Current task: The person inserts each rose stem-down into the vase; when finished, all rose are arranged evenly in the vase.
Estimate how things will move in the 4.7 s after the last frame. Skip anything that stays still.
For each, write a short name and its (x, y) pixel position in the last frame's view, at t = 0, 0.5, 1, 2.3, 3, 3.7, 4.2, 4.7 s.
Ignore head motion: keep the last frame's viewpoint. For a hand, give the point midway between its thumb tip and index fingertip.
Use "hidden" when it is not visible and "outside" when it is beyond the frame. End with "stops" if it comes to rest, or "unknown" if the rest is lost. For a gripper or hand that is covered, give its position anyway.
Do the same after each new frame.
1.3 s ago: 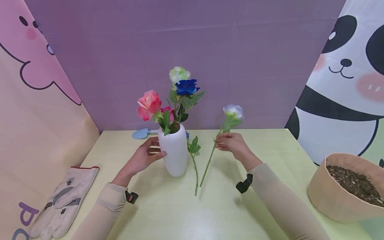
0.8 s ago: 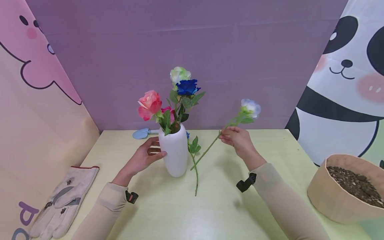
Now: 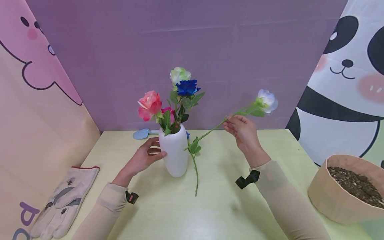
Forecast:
pale lavender rose: (265, 103) (272, 102) (277, 100) (253, 86) (242, 80) (221, 76) (220, 78) (210, 79)
right hand: (234, 118) (238, 112) (238, 107) (211, 109) (203, 108) (195, 112) (196, 110) (192, 113)

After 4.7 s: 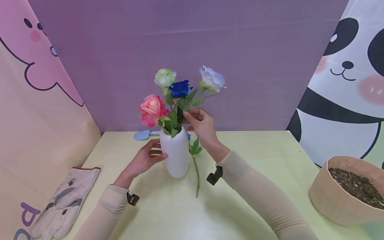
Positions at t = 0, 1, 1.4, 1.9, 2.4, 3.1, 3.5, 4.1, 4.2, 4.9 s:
pale lavender rose: (211, 81) (195, 84) (198, 84) stops
blue rose: (189, 137) (189, 137) (189, 137) (189, 137) (189, 137) (189, 137) (189, 137) (188, 137) (188, 137) (203, 139)
right hand: (193, 114) (189, 120) (193, 121) (200, 132) (202, 145) (201, 159) (201, 163) (201, 164) (201, 163) (204, 161)

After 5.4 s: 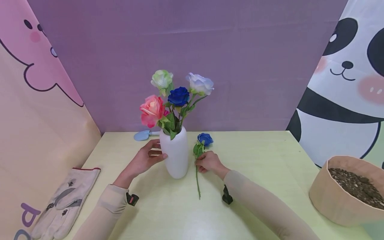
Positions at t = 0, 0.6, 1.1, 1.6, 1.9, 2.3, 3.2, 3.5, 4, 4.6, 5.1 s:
blue rose: (205, 140) (206, 140) (210, 137) (218, 128) (224, 123) (234, 116) (255, 105) (260, 107) (257, 106) (250, 100) (233, 101)
right hand: (203, 161) (206, 160) (209, 154) (213, 145) (215, 140) (220, 132) (230, 114) (233, 110) (231, 109) (219, 109) (205, 116)

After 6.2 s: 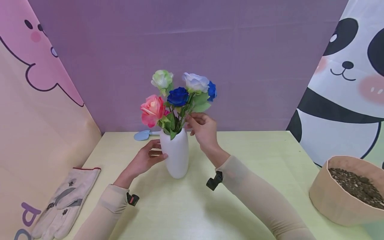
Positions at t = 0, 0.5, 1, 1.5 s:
blue rose: (211, 91) (212, 97) (204, 93) (192, 95)
right hand: (195, 117) (192, 119) (190, 120) (188, 123)

